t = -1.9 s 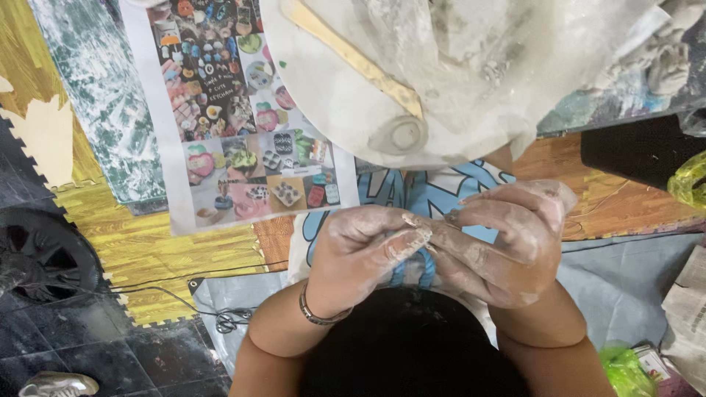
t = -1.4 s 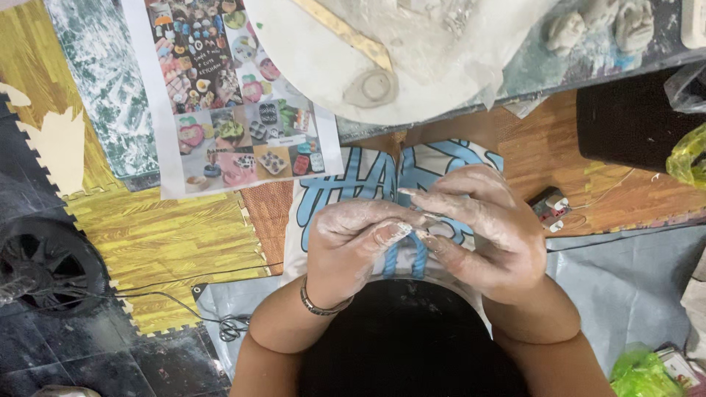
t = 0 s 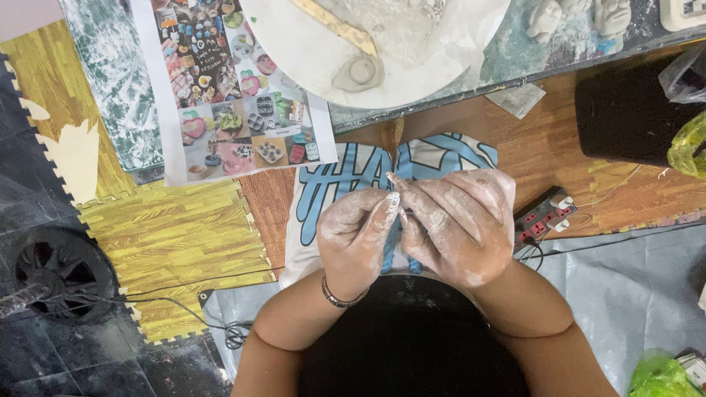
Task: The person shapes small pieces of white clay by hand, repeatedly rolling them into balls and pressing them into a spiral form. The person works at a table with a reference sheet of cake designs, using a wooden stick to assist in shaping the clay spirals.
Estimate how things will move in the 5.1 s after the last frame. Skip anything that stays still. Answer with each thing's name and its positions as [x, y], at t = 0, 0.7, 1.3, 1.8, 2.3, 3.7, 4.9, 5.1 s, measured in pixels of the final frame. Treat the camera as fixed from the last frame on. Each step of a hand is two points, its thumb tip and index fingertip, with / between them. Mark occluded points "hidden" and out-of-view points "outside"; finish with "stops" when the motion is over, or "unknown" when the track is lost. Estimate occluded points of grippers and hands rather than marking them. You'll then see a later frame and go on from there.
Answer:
clear plastic bag of clay: [425, 20] [425, 20] outside outside [423, 25] stops
left hand: [393, 207]/[397, 202] [372, 188]/[388, 195] [356, 176]/[373, 181] [357, 177]/[374, 196] [364, 180]/[380, 176] [379, 193]/[381, 180] [250, 188]/[289, 109] [243, 192]/[280, 111]
right hand: [407, 202]/[404, 184] [453, 139]/[470, 141] outside outside outside [452, 217]/[438, 127] [364, 286]/[389, 236] [358, 298]/[365, 258]

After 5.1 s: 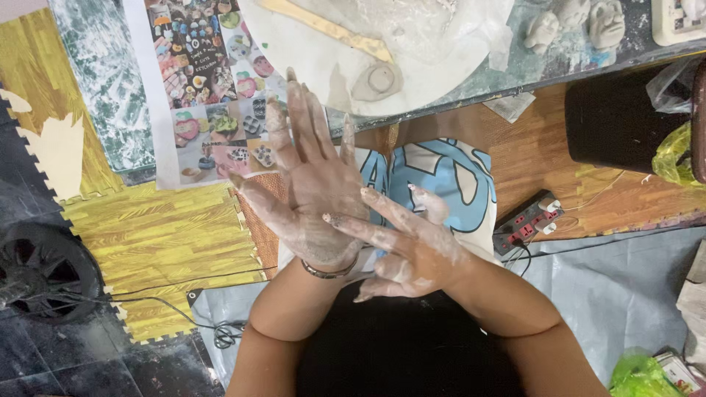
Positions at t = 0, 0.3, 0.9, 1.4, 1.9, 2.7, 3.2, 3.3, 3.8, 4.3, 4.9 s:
left hand: [239, 188]/[280, 106] [238, 181]/[281, 101] [245, 184]/[292, 102] [247, 184]/[290, 106] [277, 207]/[291, 112] [255, 195]/[322, 96] [228, 219]/[284, 105] [227, 227]/[285, 117] [245, 220]/[298, 124] [342, 208]/[383, 195] [315, 165]/[343, 183]
right hand: [353, 296]/[365, 257] [364, 267]/[370, 223] [355, 284]/[342, 227] [358, 278]/[345, 215] [348, 290]/[323, 189] [352, 207]/[367, 118] [371, 247]/[382, 159] [368, 247]/[390, 144] [353, 258]/[368, 163] [406, 227]/[441, 146] [408, 200]/[414, 151]

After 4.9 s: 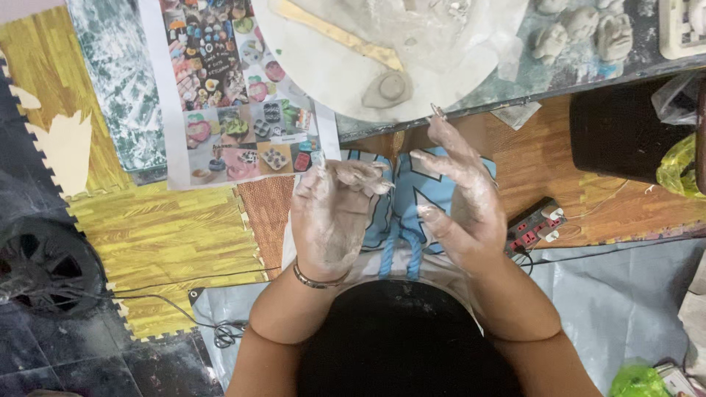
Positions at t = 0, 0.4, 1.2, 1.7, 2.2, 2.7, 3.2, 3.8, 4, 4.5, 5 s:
clear plastic bag of clay: [436, 22] [436, 22] outside outside outside outside [449, 14] stops
small piece of white clay: hidden hidden hidden hidden hidden hidden hidden [429, 117] [436, 145] [455, 217] [454, 216]
left hand: [326, 176]/[353, 193] [333, 194]/[341, 189] [342, 166]/[346, 154] [387, 34]/outside [441, 9]/outside [413, 2]/outside [386, 73]/outside [405, 204]/[411, 130] [405, 202]/[394, 118] [448, 216]/[380, 130] [444, 215]/[387, 131]
right hand: [416, 210]/[421, 162] [476, 49]/[478, 32] [436, 26]/[448, 7] outside outside [483, 8]/[457, 1] [490, 54]/[496, 20] [450, 161]/[447, 115] [479, 202]/[467, 145] [573, 222]/[524, 102] [610, 201]/[574, 89]

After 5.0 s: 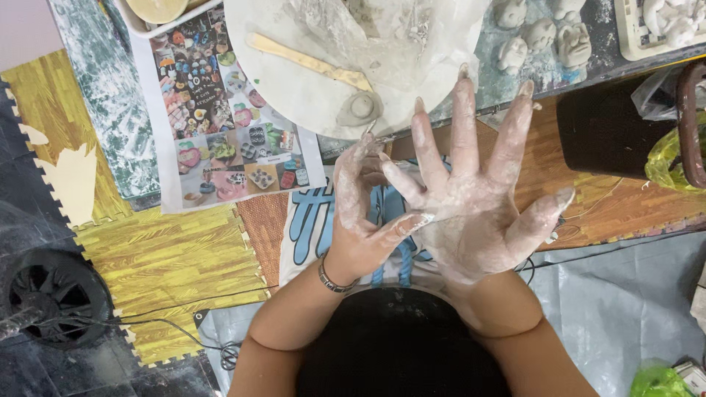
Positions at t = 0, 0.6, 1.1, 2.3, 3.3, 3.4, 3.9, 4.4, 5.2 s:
small piece of white clay: [428, 221] hidden hidden hidden [368, 209] [365, 214] [357, 207] [362, 200] [358, 210]
left hand: [422, 220]/[363, 142] [387, 241]/[366, 132] [412, 242]/[418, 166] [329, 189]/[363, 144] [320, 185]/[377, 138] [316, 187]/[374, 133] [296, 180]/[358, 121] [276, 187]/[332, 111] [266, 187]/[323, 109]
right hand: [565, 199]/[528, 94] [395, 262]/[385, 219] [409, 275]/[391, 248] [398, 241]/[406, 218] [370, 233]/[382, 207] [370, 231]/[379, 213] [368, 240]/[366, 206] [361, 249]/[361, 188] [362, 275]/[353, 213]

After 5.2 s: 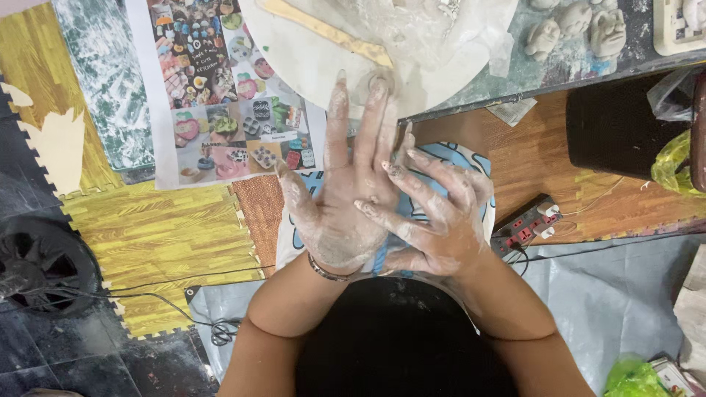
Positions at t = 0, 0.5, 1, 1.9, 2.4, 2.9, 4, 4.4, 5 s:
small piece of white clay: [373, 200] [378, 198] [365, 205] [357, 237] [386, 209] [415, 181] [413, 198] [430, 195] [516, 134]
left hand: [275, 169]/[340, 86] [273, 171]/[347, 91] [268, 176]/[336, 93] [257, 175]/[310, 88] [322, 161]/[384, 105] [411, 191]/[408, 178] [414, 208]/[422, 208] [430, 201]/[425, 194] [447, 33]/[451, 5]
right hand: [371, 267]/[364, 201] [396, 291]/[396, 218] [375, 286]/[378, 251] [375, 307]/[361, 233] [412, 241]/[453, 174] [428, 236]/[516, 175] [410, 230]/[422, 191] [431, 214]/[431, 192] [528, 149]/[531, 138]

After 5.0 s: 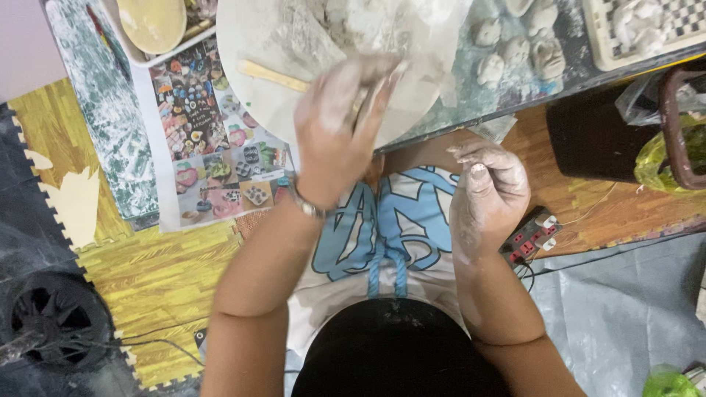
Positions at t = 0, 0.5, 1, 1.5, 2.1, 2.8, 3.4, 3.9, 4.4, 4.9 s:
small piece of white clay: [463, 158] [450, 168] [440, 169] [438, 167] [441, 172] [460, 194] [449, 206] [448, 205] [445, 205] [439, 211]
left hand: [385, 85]/[384, 65] [368, 13]/outside outside [365, 8]/outside [378, 86]/[372, 74] [370, 183]/[405, 159] [404, 221]/[403, 212] [404, 237]/[396, 236] [395, 230]/[409, 229] [395, 219]/[420, 201]
right hand: [474, 169]/[477, 160] [462, 173]/[464, 168] [439, 178]/[446, 170] [448, 174]/[448, 169] [431, 188]/[445, 179] [447, 206]/[464, 194] [440, 250]/[452, 227] [443, 252]/[453, 226] [430, 252]/[449, 227] [425, 260]/[442, 231]

